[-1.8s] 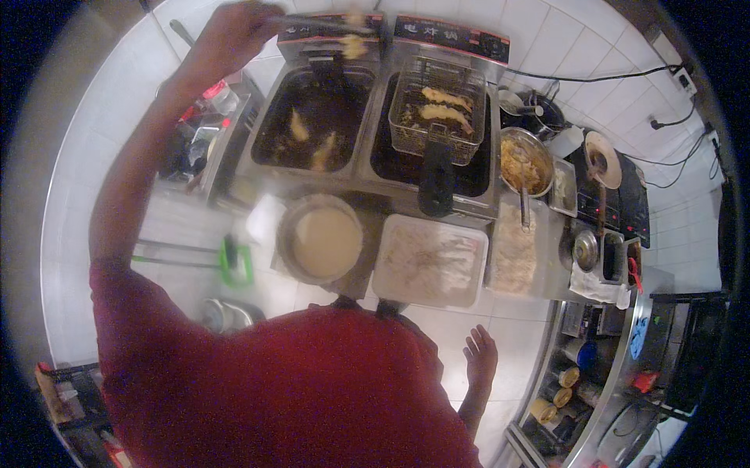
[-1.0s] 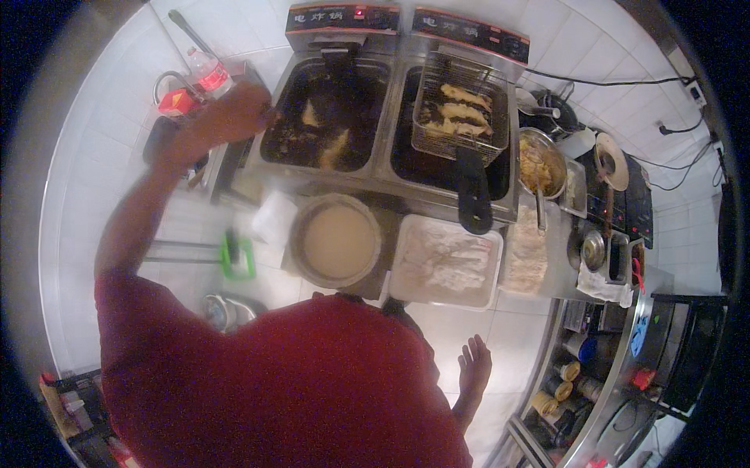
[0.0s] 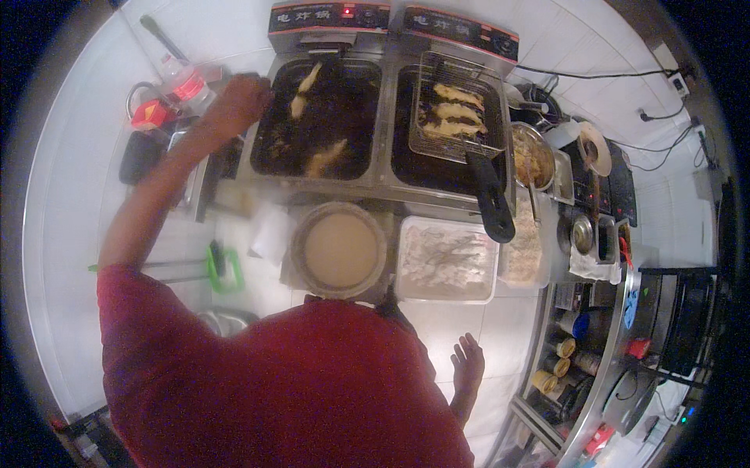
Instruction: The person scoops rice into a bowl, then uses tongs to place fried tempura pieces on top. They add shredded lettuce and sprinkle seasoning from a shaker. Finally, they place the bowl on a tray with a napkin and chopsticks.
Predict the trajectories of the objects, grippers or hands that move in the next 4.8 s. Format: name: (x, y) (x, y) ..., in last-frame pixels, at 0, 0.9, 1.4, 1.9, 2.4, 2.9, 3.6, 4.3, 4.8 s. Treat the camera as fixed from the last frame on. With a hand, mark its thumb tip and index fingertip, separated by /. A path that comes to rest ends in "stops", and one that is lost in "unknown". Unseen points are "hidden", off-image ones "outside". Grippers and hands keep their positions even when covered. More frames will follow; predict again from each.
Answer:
metal tongs: (281, 92) (294, 108) (287, 164) (283, 132) (453, 51) (460, 89) (443, 111) stops
fried tempura piece: (304, 90) (460, 97) (460, 97) (460, 97) (460, 97) hidden hidden hidden hidden
fried tempura piece: (326, 157) (326, 157) (326, 157) (307, 136) (453, 63) (476, 112) hidden hidden hidden
metal mesh skimmer: (532, 190) (532, 190) (532, 190) (532, 190) (532, 190) (532, 190) (543, 191) (590, 209) (344, 134)
left hand: (270, 93)/(265, 90) (279, 105)/(274, 97) (271, 159)/(279, 147) (258, 137)/(264, 131) (403, 53)/(419, 32) (448, 68)/(437, 58) (299, 62)/(298, 44) (324, 224)/(326, 205) (370, 184)/(379, 180)
right hand: (473, 346)/(468, 335) (482, 336)/(472, 327) (479, 337)/(470, 327) (478, 337)/(470, 328) (484, 341)/(474, 331) (533, 310)/(530, 301) (540, 209)/(545, 211) (584, 249)/(573, 238) (405, 248)/(357, 263)

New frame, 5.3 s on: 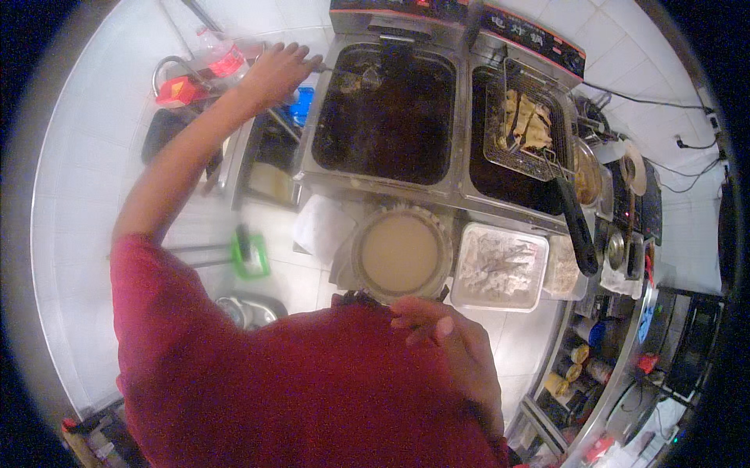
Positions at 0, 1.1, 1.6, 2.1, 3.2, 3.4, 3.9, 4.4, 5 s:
metal mesh skimmer: (321, 69) (328, 66) (315, 108) (316, 155) (392, 90) (378, 125) (351, 130) (347, 167) (506, 98)
left hand: (299, 72)/(321, 56) (315, 64)/(312, 60) (294, 100)/(286, 94) (295, 156)/(287, 150) (378, 97)/(367, 93) (358, 130)/(351, 125) (328, 129)/(319, 134) (307, 195)/(307, 196) (527, 192)/(499, 166)
right hand: (446, 316)/(405, 306) (400, 348)/(379, 327) (436, 342)/(408, 322) (446, 339)/(416, 321) (486, 338)/(464, 324) (481, 336)/(459, 321) (458, 334)/(437, 321) (475, 336)/(452, 327) (590, 350)/(572, 342)

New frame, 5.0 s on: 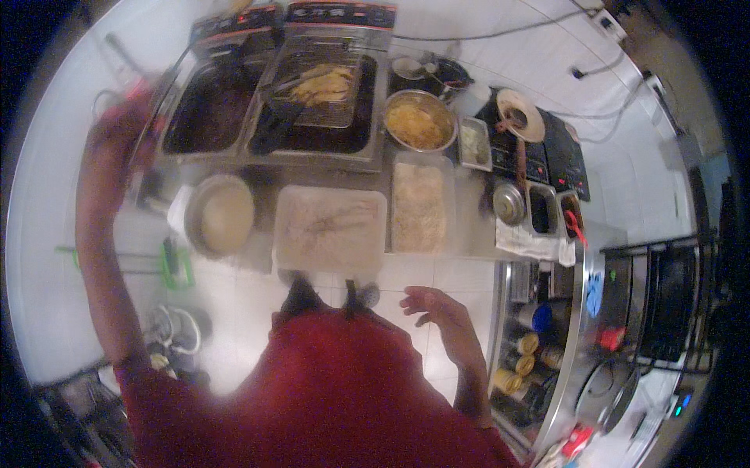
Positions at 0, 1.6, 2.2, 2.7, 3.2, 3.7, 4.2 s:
black bowl: hidden hidden hidden hidden (661, 407) (577, 438) (586, 433)
left hand: (145, 104)/(161, 101) (566, 411)/(558, 414) unknown
right hand: (430, 295)/(408, 291) (536, 430)/(542, 410) (535, 425)/(538, 422) (553, 431)/(555, 427) (600, 453)/(601, 438) (554, 443)/(549, 442) (568, 439)/(561, 440)

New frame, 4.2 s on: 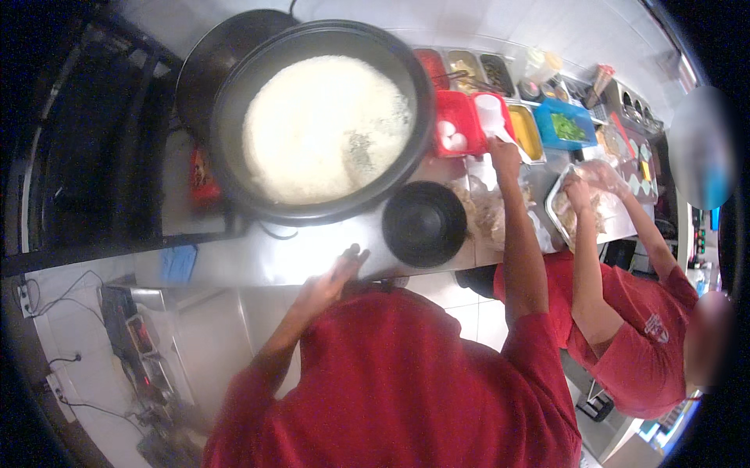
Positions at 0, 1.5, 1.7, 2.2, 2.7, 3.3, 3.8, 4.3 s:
white plastic measuring scoop: (491, 116) (281, 91) (301, 64) (345, 83) (344, 102) (396, 125) (375, 148) (353, 157)
left hand: (346, 279)/(360, 258) (355, 107)/(363, 111) (313, 102)/(304, 108) (318, 103)/(331, 60) (333, 119)/(325, 90) (373, 143)/(376, 116) (355, 165)/(381, 134) (331, 177)/(362, 156)
right hand: (493, 138)/(495, 150) (353, 164)/(352, 143) (360, 169)/(359, 155) (430, 136)/(435, 129) (439, 117)/(426, 112) (445, 116)/(424, 114) (443, 115)/(424, 121) (443, 113)/(441, 104)

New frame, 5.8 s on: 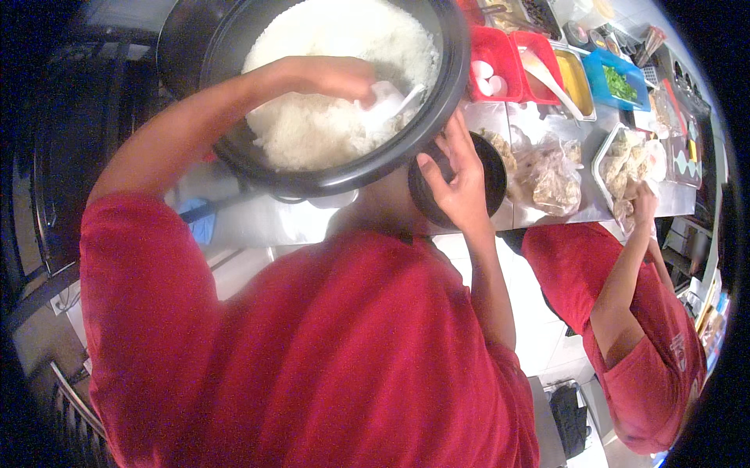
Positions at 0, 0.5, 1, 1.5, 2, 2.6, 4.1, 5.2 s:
black bowl: (457, 179) (457, 179) (457, 179) (457, 179) (457, 179) (457, 179) (473, 170) (471, 164)
white plastic measuring scoop: (384, 103) (384, 114) (387, 111) (396, 120) (401, 114) (404, 94) (477, 172) (478, 166)
left hand: (382, 109)/(370, 100) (421, 100)/(419, 91) (419, 78)/(406, 84) (420, 104)/(400, 112) (396, 104)/(388, 107) (394, 89)/(380, 101) (455, 206)/(454, 189) (460, 200)/(469, 189)
right hand: (424, 156)/(449, 105) (430, 159)/(452, 108) (408, 164)/(431, 113) (409, 165)/(426, 117) (411, 162)/(431, 111) (413, 150)/(453, 97) (490, 206)/(484, 200) (489, 201)/(478, 200)

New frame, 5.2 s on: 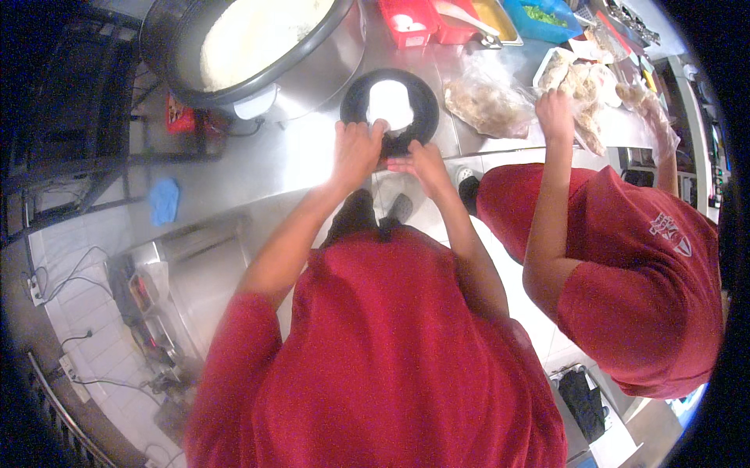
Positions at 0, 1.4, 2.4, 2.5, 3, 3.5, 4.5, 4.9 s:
black bowl: (389, 112) (394, 109) (398, 121) (402, 123) (409, 127) (409, 130) (395, 116) (398, 114)
white plastic measuring scoop: (388, 103) (392, 102) (395, 103) (404, 100) (406, 110) (411, 87) (397, 116) (409, 85)
left hand: (377, 142)/(383, 128) (395, 131)/(396, 118) (404, 127)/(410, 104) (406, 130)/(413, 106) (418, 144)/(415, 132) (394, 109)/(406, 94) (376, 129)/(382, 120) (393, 108)/(399, 101)
right hand: (411, 141)/(401, 146) (422, 132)/(416, 137) (421, 144)/(418, 129) (424, 147)/(421, 134) (409, 172)/(416, 154) (417, 160)/(414, 154) (414, 143)/(407, 128) (411, 142)/(404, 126)

